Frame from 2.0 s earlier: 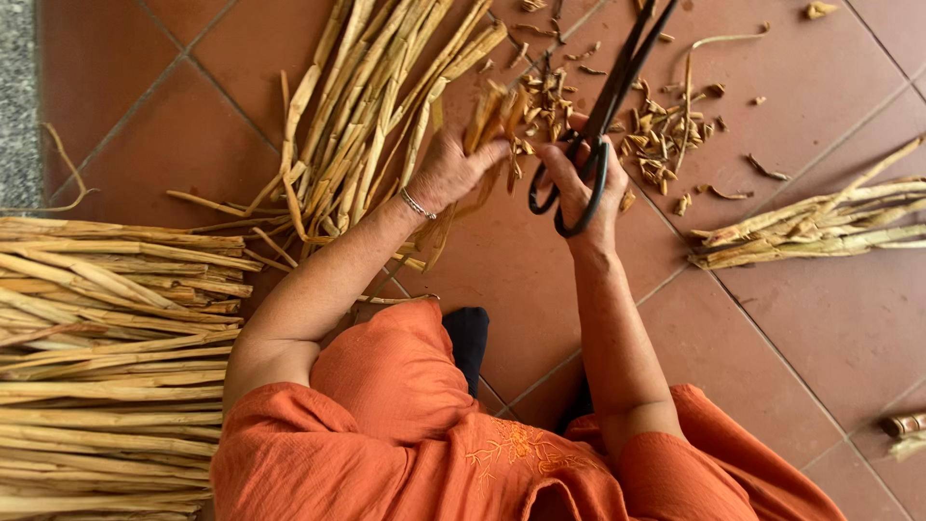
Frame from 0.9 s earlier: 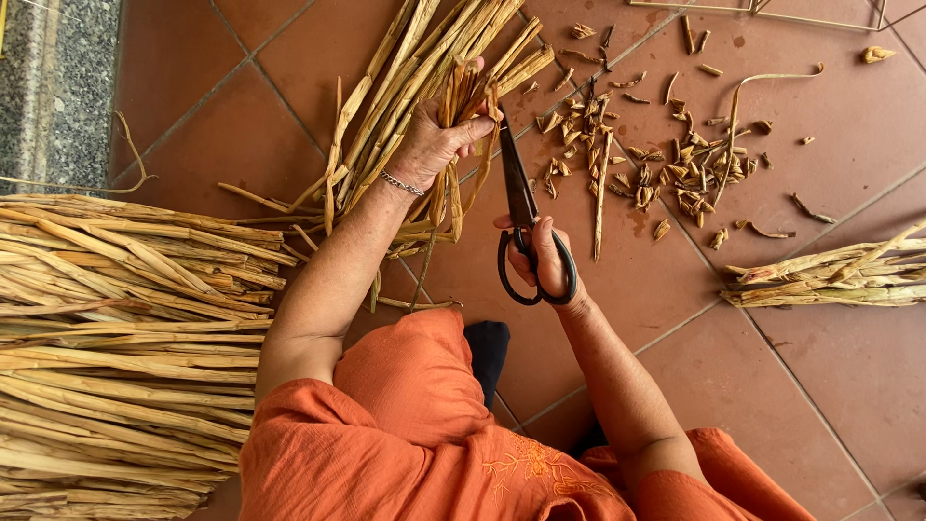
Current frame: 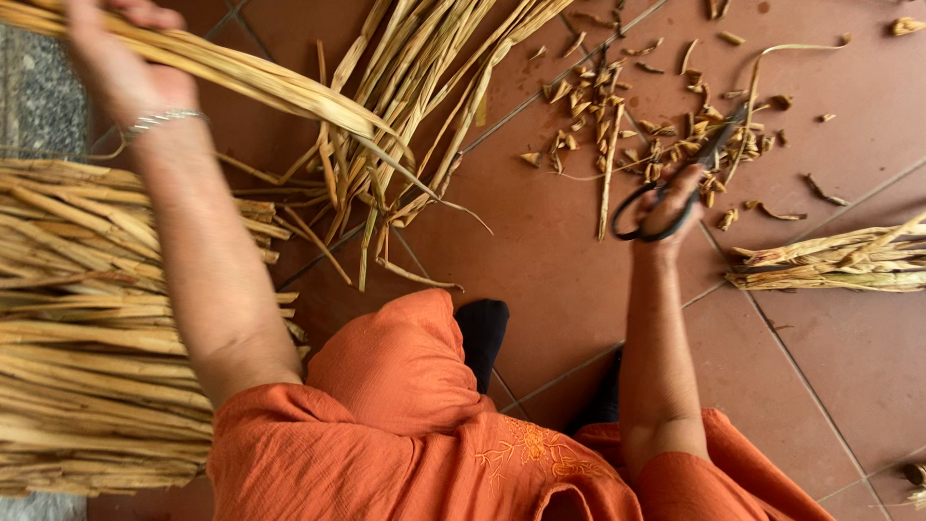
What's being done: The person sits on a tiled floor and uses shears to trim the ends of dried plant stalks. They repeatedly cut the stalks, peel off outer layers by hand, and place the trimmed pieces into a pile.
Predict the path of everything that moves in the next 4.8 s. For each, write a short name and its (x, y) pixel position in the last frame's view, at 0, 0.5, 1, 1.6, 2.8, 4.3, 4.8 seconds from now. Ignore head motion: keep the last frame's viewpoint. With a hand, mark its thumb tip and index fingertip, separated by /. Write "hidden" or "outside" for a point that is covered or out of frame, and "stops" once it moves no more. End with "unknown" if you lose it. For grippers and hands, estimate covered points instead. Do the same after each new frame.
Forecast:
black metal shears: (680, 177) (656, 177) (675, 168) (606, 136) (546, 176) (587, 153) (588, 163)
small bunch of dried stalks: (217, 65) (291, 136) (399, 104) (513, 129) (482, 152) (482, 92) (489, 179)
left hand: outside/(112, 12) (284, 9)/outside (463, 52)/(466, 63) (511, 139)/(498, 140) (517, 125)/(509, 134) (512, 61)/(512, 71) (521, 149)/(522, 158)
right hand: (700, 168)/(661, 177) (640, 201)/(684, 182) (659, 182)/(668, 181) (615, 144)/(588, 144) (543, 183)/(536, 172) (584, 168)/(565, 174) (592, 175)/(566, 159)

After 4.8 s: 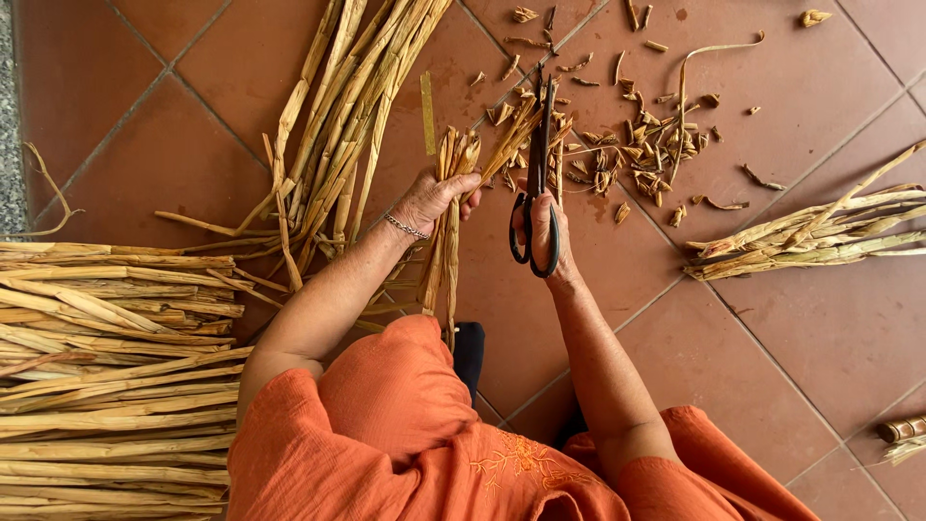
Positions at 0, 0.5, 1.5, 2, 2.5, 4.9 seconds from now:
black metal shears: (538, 185) (545, 186) (549, 208) stops
small bunch of dried stalks: (449, 210) (441, 214) (476, 188) (481, 152) (538, 62) (423, 2)
left hand: (475, 177)/(477, 185) (465, 183)/(467, 189) (506, 181)/(509, 167) unknown
right hand: (545, 194)/(520, 181) (542, 188)/(524, 195) (525, 164)/(535, 163) (510, 192)/(483, 89) (521, 146)/(514, 104) (723, 145)/(736, 116)

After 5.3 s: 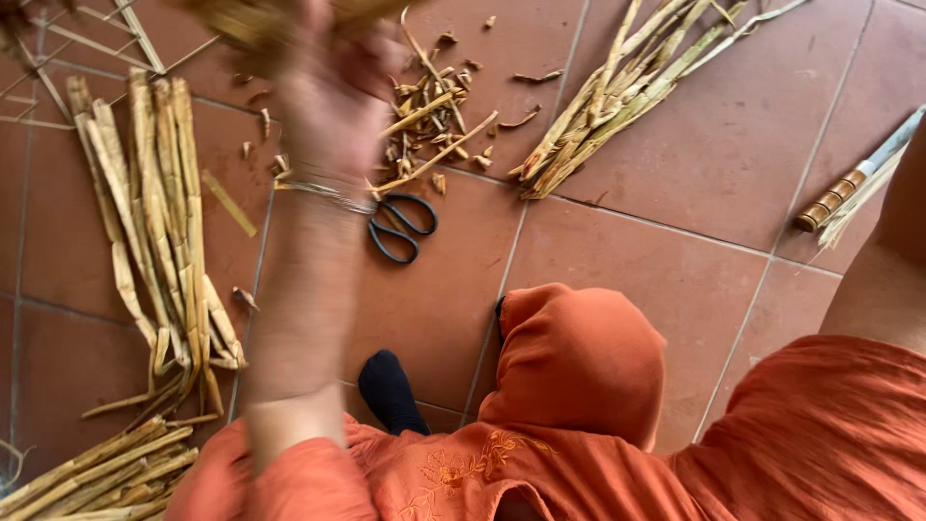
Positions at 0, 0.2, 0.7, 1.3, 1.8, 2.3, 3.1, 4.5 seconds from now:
small bunch of dried stalks: (297, 22) (599, 57) (649, 72) (625, 67) stops
bundle of long dried stalks: (156, 217) (156, 217) (156, 217) (156, 217) (156, 217) (156, 217) (156, 217) (204, 218)
pair of thin dried stalk pieces: (420, 130) (420, 130) (420, 130) (420, 130) (376, 133) (398, 121) (706, 46) hidden
left hand: (313, 13)/(336, 7) (524, 89)/(527, 73) (556, 124)/(567, 110) (475, 162)/(474, 157) (394, 116)/(391, 115) (458, 120)/(458, 110) (431, 131)/(427, 113) (246, 234)/(212, 219)

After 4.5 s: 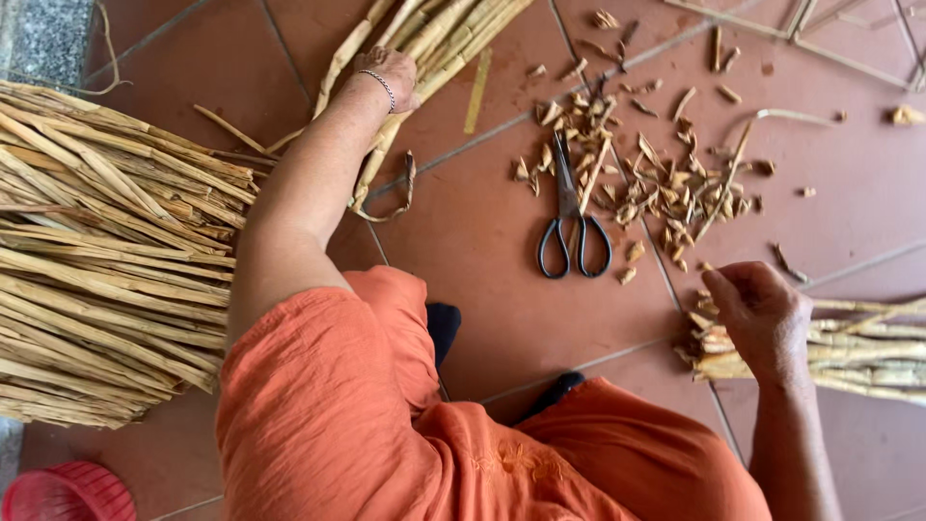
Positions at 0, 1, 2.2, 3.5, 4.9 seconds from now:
black metal shears: (569, 210) (552, 164) (541, 193) (509, 173) (556, 157)
bundle of long dried stalks: (405, 72) (370, 82) (418, 180) (416, 172) (419, 134)
left hand: (419, 113)/(402, 75) (382, 136)/(369, 90) (479, 91)/(470, 93) (493, 113)/(495, 108) (504, 81)/(497, 95)
right hand: (711, 275)/(720, 276) (557, 217)/(569, 191) (527, 193)/(541, 175) (504, 184)/(502, 174) (548, 160)/(536, 170)

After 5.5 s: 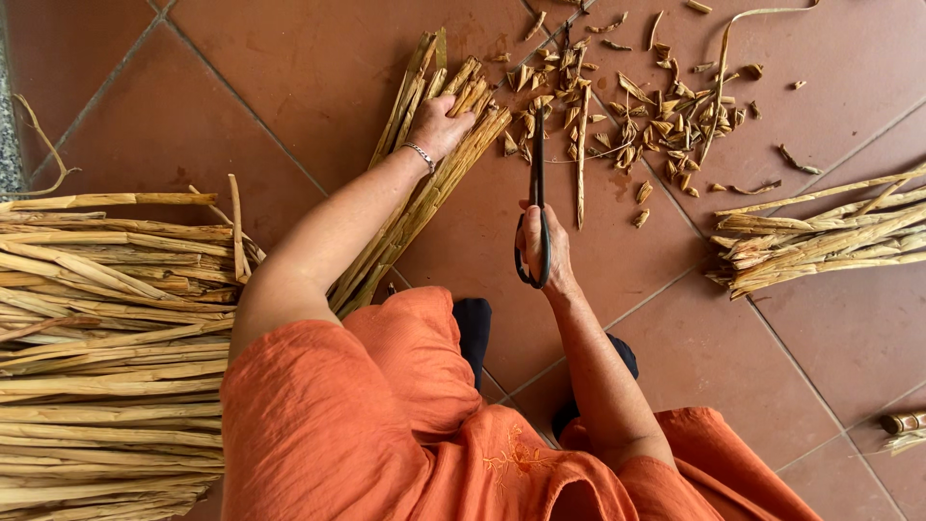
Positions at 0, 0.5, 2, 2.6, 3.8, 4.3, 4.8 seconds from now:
black metal shears: (537, 200) (531, 192) (527, 199) (577, 182) (530, 199) (542, 197) (526, 204)
left hand: (470, 121)/(465, 121) (507, 146)/(504, 150) (511, 148)/(503, 143) (468, 115)/(462, 111) (511, 158)/(496, 152) (473, 124)/(456, 118) (477, 134)/(467, 130)
right hand: (534, 206)/(522, 206) (533, 196)/(516, 199) (524, 204)/(517, 199) (571, 188)/(556, 186) (525, 206)/(521, 202) (533, 197)/(523, 205) (521, 210)/(521, 207)

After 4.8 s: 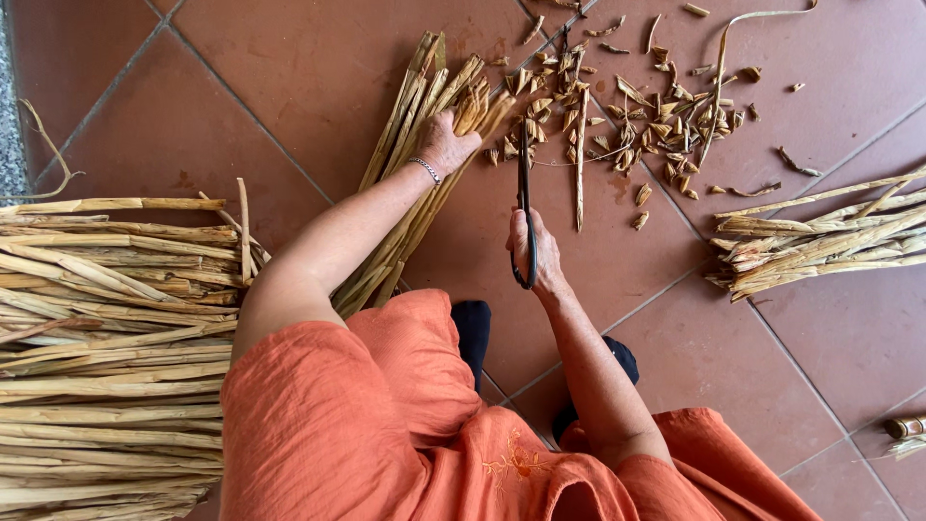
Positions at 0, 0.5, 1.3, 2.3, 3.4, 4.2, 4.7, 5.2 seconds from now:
black metal shears: (524, 205) (524, 198) (535, 195) (526, 194) (537, 191) (524, 192) (520, 193) (526, 188)
left hand: (475, 135)/(465, 132) (510, 150)/(503, 132) (509, 158)/(501, 158) (475, 144)/(471, 134) (442, 148)/(436, 145) (491, 152)/(487, 141) (499, 121)/(502, 124) (499, 113)/(493, 111)
right hand: (519, 212)/(519, 209) (515, 208)/(519, 199) (529, 199)/(520, 203) (521, 200)/(518, 196) (529, 199)/(528, 190) (519, 197)/(517, 191) (523, 203)/(505, 191) (526, 201)/(515, 187)

